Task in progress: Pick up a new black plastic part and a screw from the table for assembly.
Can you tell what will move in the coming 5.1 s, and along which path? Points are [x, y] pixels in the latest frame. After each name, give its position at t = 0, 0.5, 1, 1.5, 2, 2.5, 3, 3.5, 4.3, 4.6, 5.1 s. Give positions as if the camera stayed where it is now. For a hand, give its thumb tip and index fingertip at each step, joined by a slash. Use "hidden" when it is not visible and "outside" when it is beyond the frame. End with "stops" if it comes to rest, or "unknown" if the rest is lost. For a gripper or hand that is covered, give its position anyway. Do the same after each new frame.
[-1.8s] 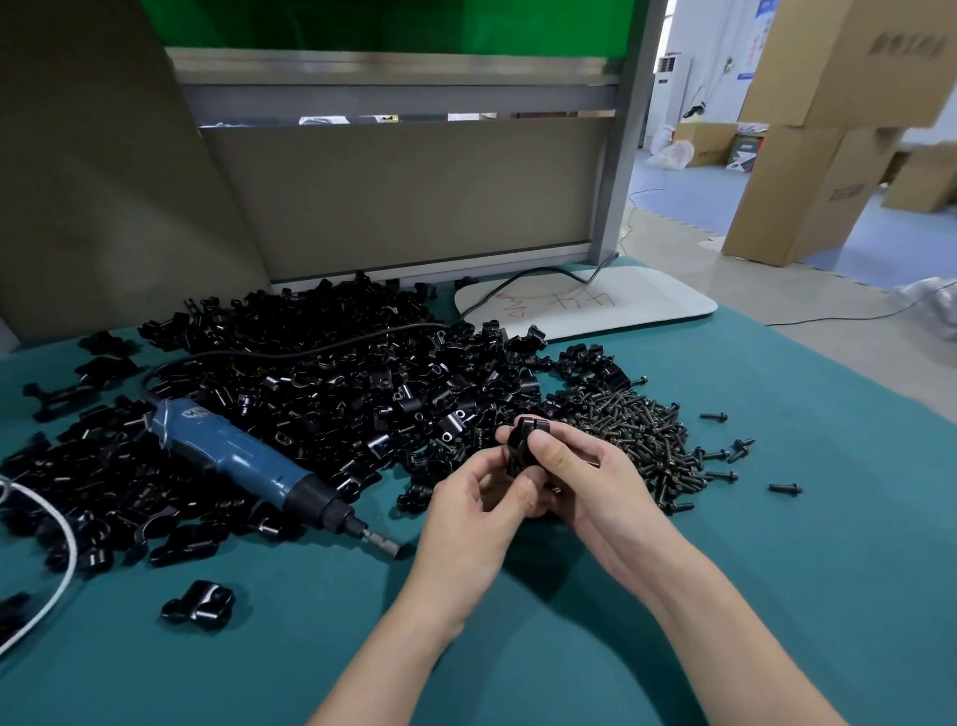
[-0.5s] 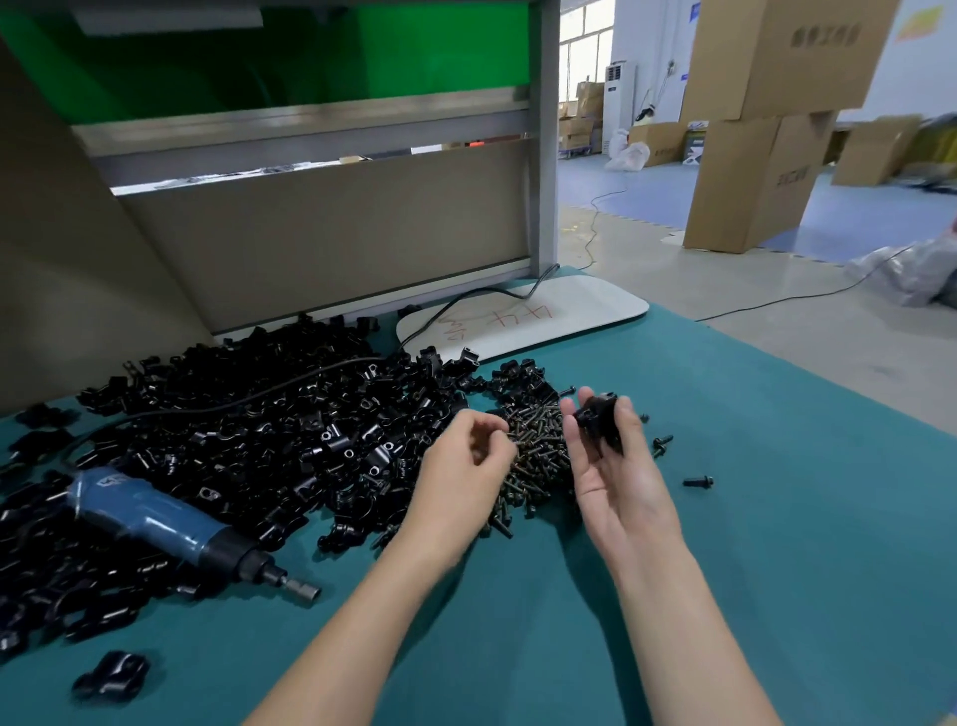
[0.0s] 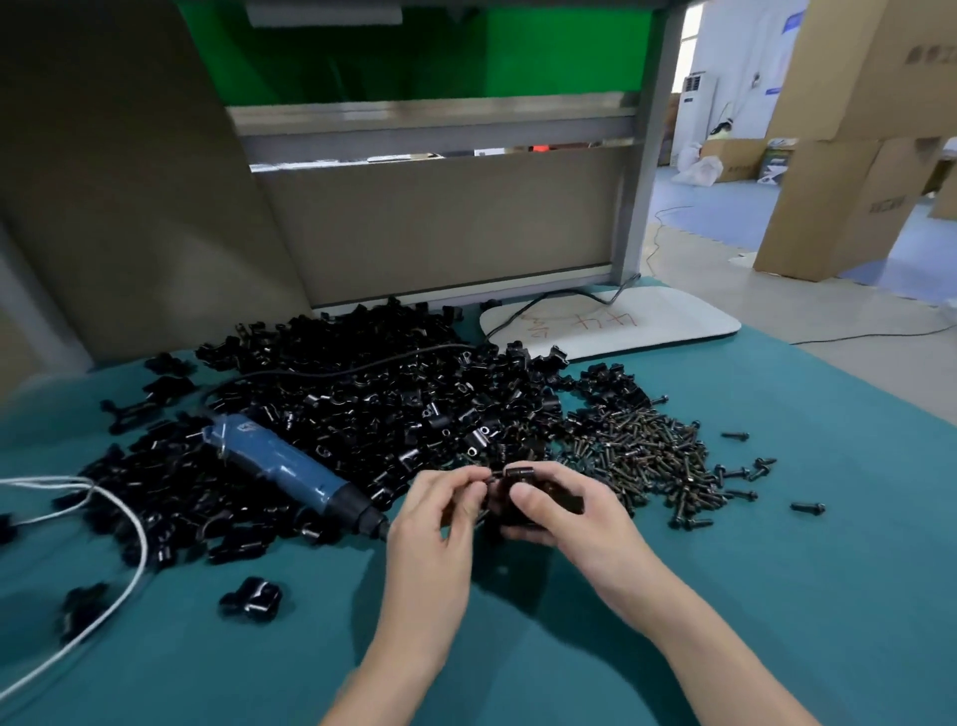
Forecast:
left hand: [476, 482]/[494, 474] [483, 482]/[485, 481] [471, 475]/[483, 483] [474, 476]/[490, 502] [484, 481]/[497, 509] [484, 483]/[498, 507] [490, 498]/[492, 493] [490, 484]/[496, 521] stops
right hand: [510, 481]/[498, 468] [495, 497]/[483, 479] [501, 494]/[487, 473] [500, 497]/[487, 476] [502, 506]/[489, 477] [503, 503]/[490, 476] [506, 504]/[489, 484] [507, 510]/[495, 484] [507, 514]/[493, 487] stops

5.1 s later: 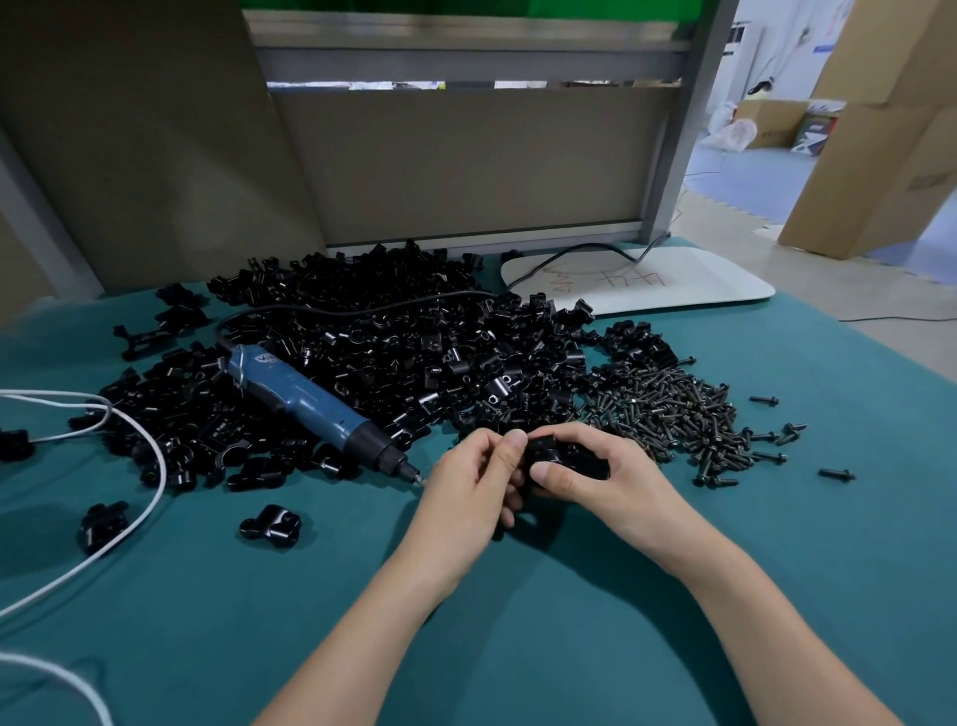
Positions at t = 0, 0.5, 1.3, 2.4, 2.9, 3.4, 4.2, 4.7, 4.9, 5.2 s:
black plastic clamp: [564, 460] [566, 458] [745, 379] [592, 426] [579, 432] stops
left hand: [522, 429]/[522, 470] [521, 432]/[528, 457] [642, 405]/[644, 397] [553, 439]/[556, 429] [560, 444]/[560, 442] [544, 420]/[545, 429] [555, 442]/[558, 434] [555, 435]/[555, 434] [552, 436]/[555, 449] [557, 434]/[555, 445]
right hand: [532, 464]/[523, 436] [532, 464]/[524, 434] [773, 365]/[732, 356] [598, 406]/[566, 409] [577, 416]/[549, 416] stops

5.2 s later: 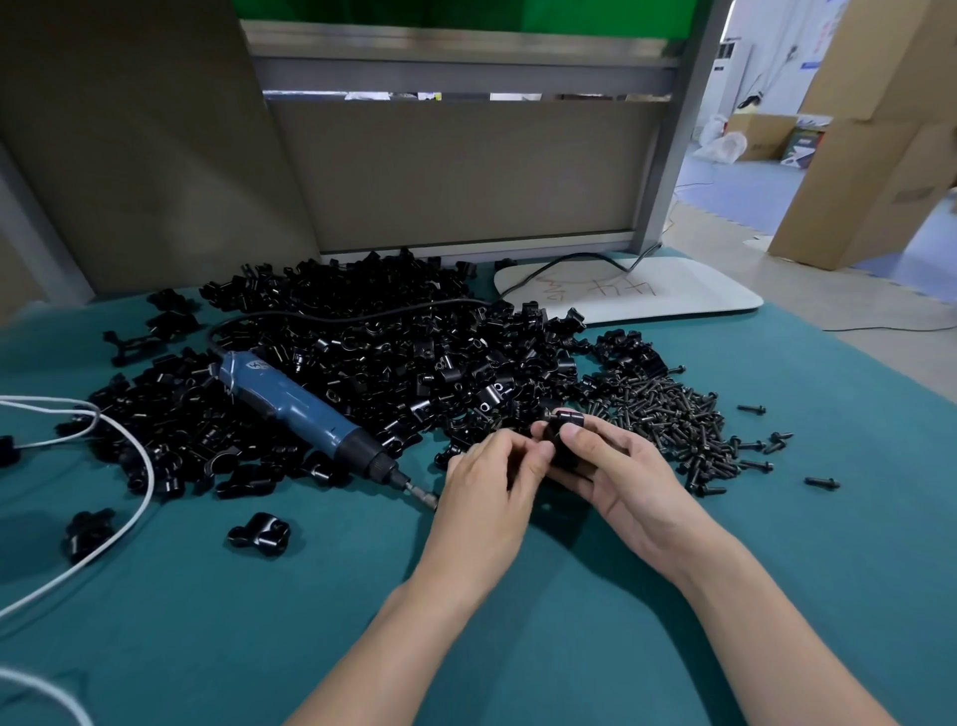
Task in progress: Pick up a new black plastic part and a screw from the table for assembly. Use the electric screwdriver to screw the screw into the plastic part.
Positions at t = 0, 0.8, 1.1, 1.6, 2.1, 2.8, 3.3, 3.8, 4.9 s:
black plastic clamp: [564, 439] [567, 436] [564, 439] [556, 440] [562, 434] [576, 422] [570, 424] [577, 422] [579, 417]
blue electric screwdriver: [307, 415] [307, 415] [307, 415] [313, 420] [330, 404] [358, 323] [363, 361] [377, 372] [382, 374]
left hand: [547, 442]/[545, 453] [550, 457]/[553, 449] [542, 445]/[545, 457] [357, 424]/[320, 406] [353, 381]/[337, 403] [402, 286]/[397, 303] [403, 325]/[399, 344] [411, 333]/[411, 350] [417, 337]/[411, 354]
right hand: [560, 423]/[537, 418] [565, 421]/[541, 415] [564, 426]/[539, 419] [558, 428]/[532, 420] [564, 423]/[540, 417] [576, 405]/[554, 394] [567, 407]/[551, 393] [576, 408]/[559, 395] [579, 404]/[563, 389]

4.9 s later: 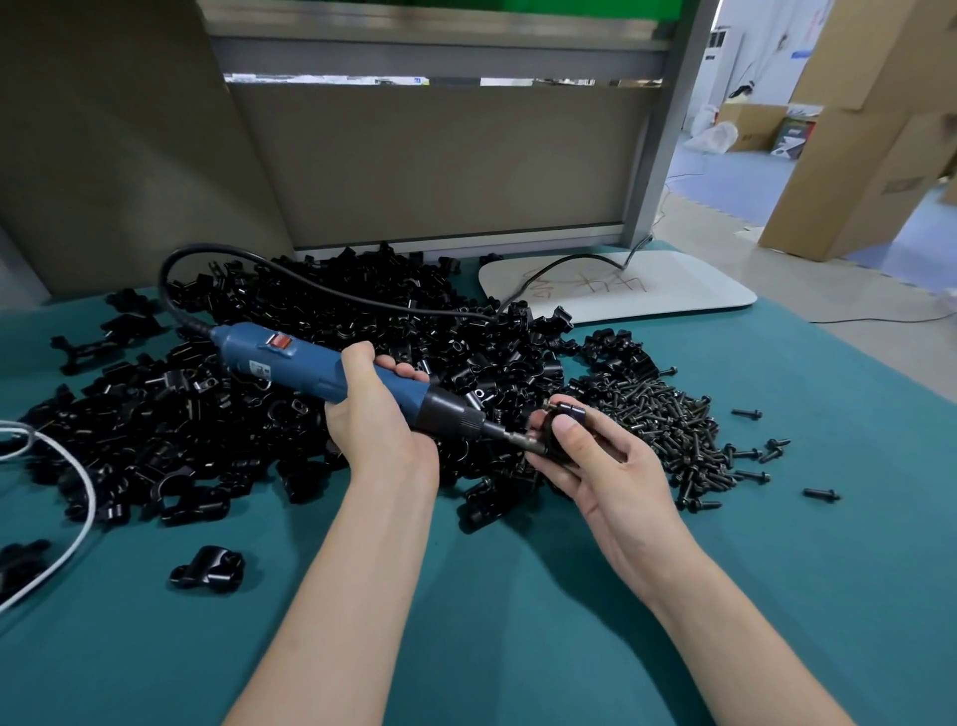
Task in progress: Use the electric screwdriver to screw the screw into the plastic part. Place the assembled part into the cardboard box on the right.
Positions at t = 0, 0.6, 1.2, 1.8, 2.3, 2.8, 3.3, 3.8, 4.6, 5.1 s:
black plastic clamp: [562, 431] [544, 453] [553, 449] [554, 449] [553, 448] [553, 450] [557, 453] [586, 467] outside outside
blue electric screwdriver: [351, 383] [332, 408] [328, 397] [329, 395] [333, 395] [338, 395] [342, 406] [309, 415] [349, 443] [349, 443]
left hand: [386, 344]/[379, 362] [347, 369]/[343, 385] [334, 355]/[337, 374] [336, 352]/[342, 371] [341, 352]/[349, 371] [345, 356]/[353, 373] [354, 370]/[351, 385] [308, 373]/[307, 392] outside/[934, 609] outside
right hand: [562, 418]/[546, 399] [501, 464]/[495, 423] [525, 450]/[515, 408] [517, 446]/[514, 413] [523, 446]/[515, 411] [520, 451]/[514, 418] [520, 458]/[517, 422] [543, 463]/[547, 427] outside outside

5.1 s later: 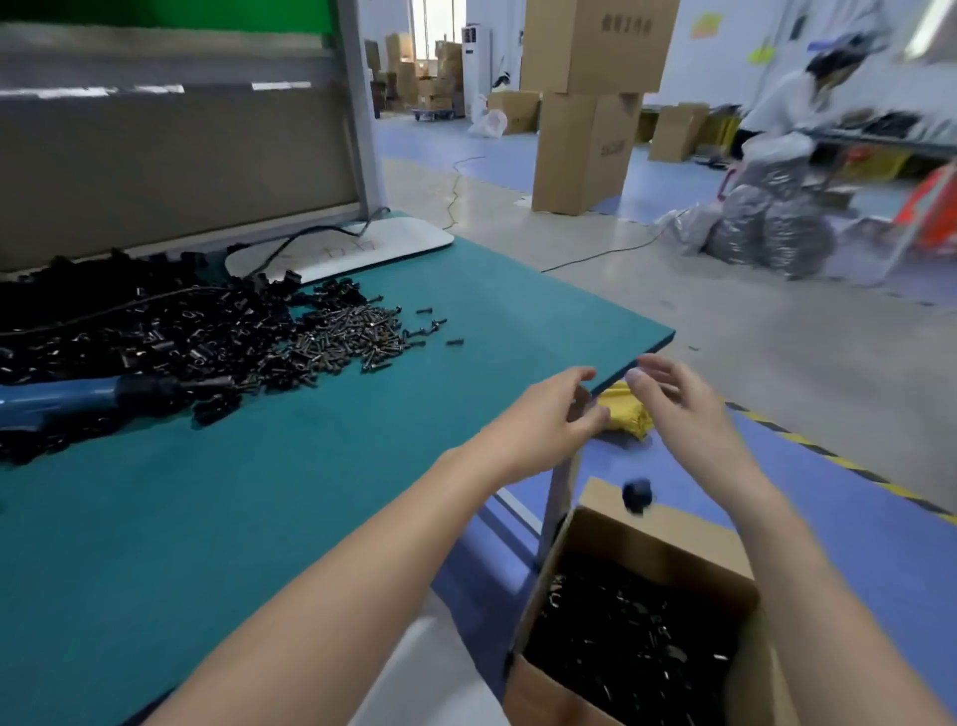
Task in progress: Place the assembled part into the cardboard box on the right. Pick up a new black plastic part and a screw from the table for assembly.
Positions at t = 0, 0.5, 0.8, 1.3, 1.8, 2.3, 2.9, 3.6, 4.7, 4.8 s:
left hand: [608, 405]/[591, 369] [102, 453]/[66, 424] [15, 466]/outside outside outside outside outside outside outside outside
right hand: [628, 369]/[629, 357] [269, 401]/[273, 371] [242, 372]/[243, 345] [226, 343]/[219, 339] [236, 333]/[236, 346] [281, 292]/[263, 343] [216, 321]/[219, 327] [221, 366]/[223, 360] [196, 383]/[178, 363] [189, 386]/[169, 367]

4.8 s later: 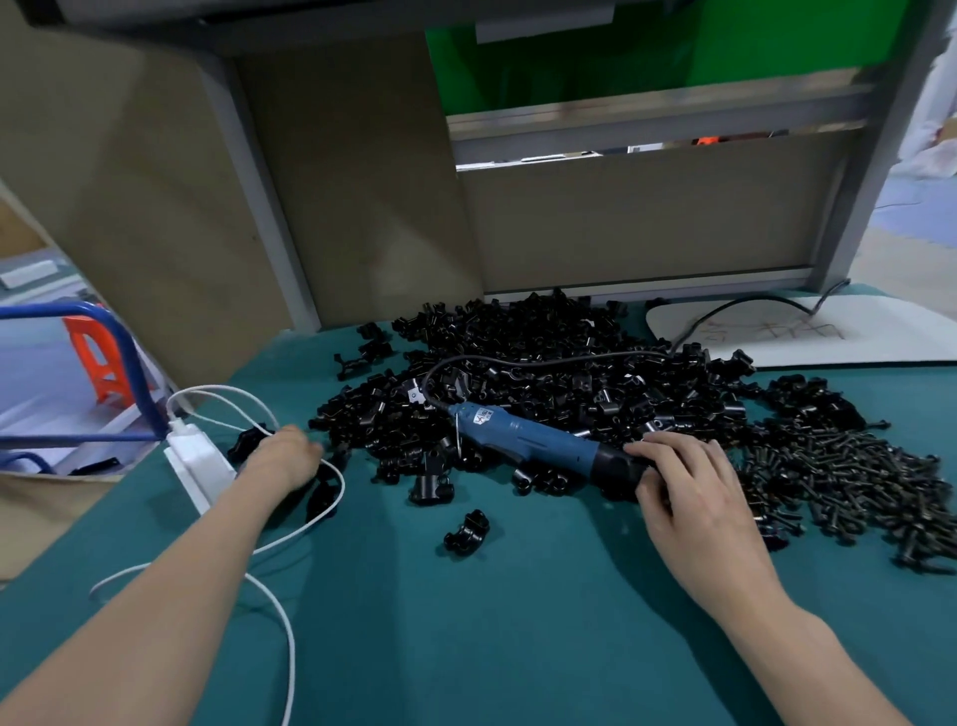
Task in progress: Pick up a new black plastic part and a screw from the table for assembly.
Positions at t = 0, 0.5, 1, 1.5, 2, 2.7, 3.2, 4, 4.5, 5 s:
black plastic clamp piece: [245, 445] [245, 445] [312, 468] [408, 502] [561, 556] [560, 479] [559, 486] [583, 512] [596, 501] [602, 503]
black plastic clamp half: hidden hidden hidden hidden hidden [634, 490] [636, 505] [616, 513] [614, 491] [619, 493]
left hand: [311, 444]/[289, 446] [317, 429]/[320, 417] [243, 434]/[250, 426] [283, 438]/[275, 430] [581, 537]/[547, 587] [561, 492]/[565, 460] [552, 467]/[572, 455] [571, 480]/[591, 465] [613, 503]/[613, 472] [619, 520]/[616, 473]
right hand: [654, 486]/[639, 455] [647, 485]/[633, 456] [648, 488]/[632, 460] [652, 490]/[634, 460] [564, 537]/[537, 482] [627, 500]/[647, 498] [639, 482]/[599, 480] [617, 514]/[620, 488] [620, 495]/[600, 471] [624, 503]/[611, 460]

